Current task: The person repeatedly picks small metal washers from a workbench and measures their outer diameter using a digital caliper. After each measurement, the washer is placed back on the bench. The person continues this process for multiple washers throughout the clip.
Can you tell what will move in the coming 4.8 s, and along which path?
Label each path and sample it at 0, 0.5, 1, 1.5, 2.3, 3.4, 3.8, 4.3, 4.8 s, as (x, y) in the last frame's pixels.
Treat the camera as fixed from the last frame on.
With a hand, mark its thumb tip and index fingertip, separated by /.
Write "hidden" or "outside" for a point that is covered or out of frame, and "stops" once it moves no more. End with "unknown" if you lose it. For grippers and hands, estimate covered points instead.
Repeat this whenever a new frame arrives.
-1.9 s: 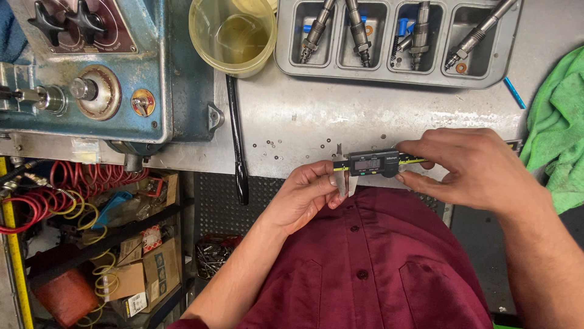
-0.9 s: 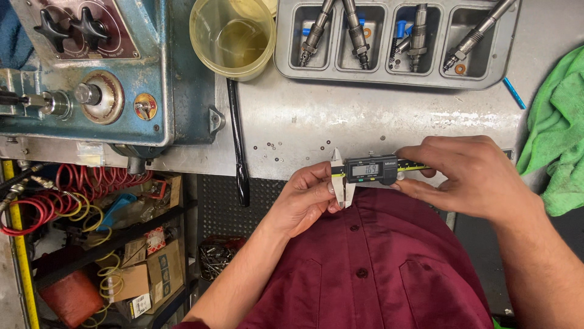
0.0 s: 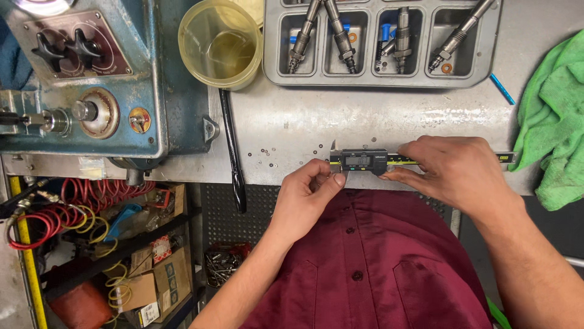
digital caliper: (376, 161) (382, 161) (387, 162) (447, 129) (521, 119) (517, 120) (522, 120) stops
small metal washer: hidden hidden hidden hidden hidden hidden hidden (330, 126) (320, 158)
left hand: (342, 177)/(332, 186) (349, 172)/(343, 178) (355, 173)/(344, 181) (293, 135)/(296, 130) (239, 63)/(237, 65) (245, 68)/(241, 72) (243, 36)/(249, 43) (322, 129)/(324, 128) (315, 162)/(323, 163)
right hand: (385, 175)/(406, 159) (393, 175)/(412, 163) (398, 176)/(421, 166) (447, 151)/(465, 132) (507, 148)/(530, 133) (479, 154)/(509, 134) (481, 144)/(505, 123) (340, 131)/(336, 114) (327, 164)/(325, 158)

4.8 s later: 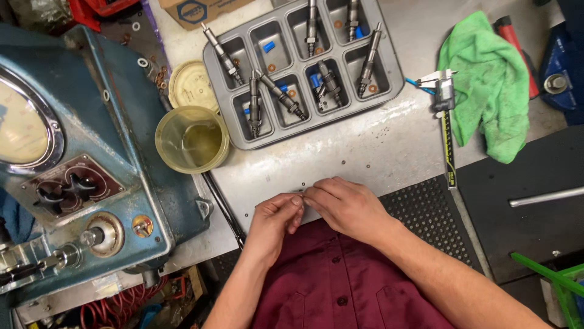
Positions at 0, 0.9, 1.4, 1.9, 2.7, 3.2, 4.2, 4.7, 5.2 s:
digital caliper: (444, 103) (444, 103) (444, 103) (444, 103) (444, 103) (444, 103) (437, 125) (379, 153) (383, 150)
small metal washer: (302, 195) (307, 202) (309, 194) (316, 183) (332, 200) (344, 199) (332, 168) (339, 188) (347, 188)
small metal washer: (343, 163) (343, 163) (333, 172) (322, 182) (333, 200) (345, 199) (332, 168) (339, 188) (348, 188)
left hand: (300, 199)/(307, 197) (307, 206)/(306, 204) (305, 198)/(305, 194) (316, 185)/(314, 181) (331, 205)/(331, 197) (341, 199)/(344, 196) (329, 168)/(334, 171) (331, 184)/(339, 190) (334, 181)/(348, 175)
right hand: (308, 198)/(305, 194) (323, 187)/(323, 183) (345, 166)/(347, 161) (325, 185)/(326, 179) (335, 199)/(331, 197) (352, 204)/(351, 192) (438, 149)/(451, 129) (396, 171)/(392, 145) (394, 170)/(409, 140)

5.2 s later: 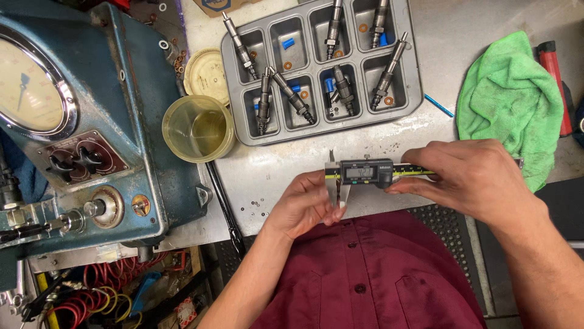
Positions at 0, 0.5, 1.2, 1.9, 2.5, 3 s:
digital caliper: (381, 172) (373, 158) (368, 158) (370, 153) (493, 97) (447, 102)
small metal washer: (340, 203) (339, 193) (337, 181) (328, 182) (319, 183) (297, 193)
small metal washer: (341, 203) (339, 193) (337, 181) (328, 182) (319, 183) (297, 193)
left hand: (328, 193)/(344, 189) (340, 177)/(329, 181) (322, 166)/(324, 181) (341, 169)/(332, 174) (319, 187)/(320, 180) (294, 199)/(295, 190)
right hand: (391, 192)/(412, 164) (385, 173)/(393, 148) (379, 172)/(407, 159) (382, 167)/(408, 154) (488, 114)/(507, 110) (315, 190)/(308, 177)

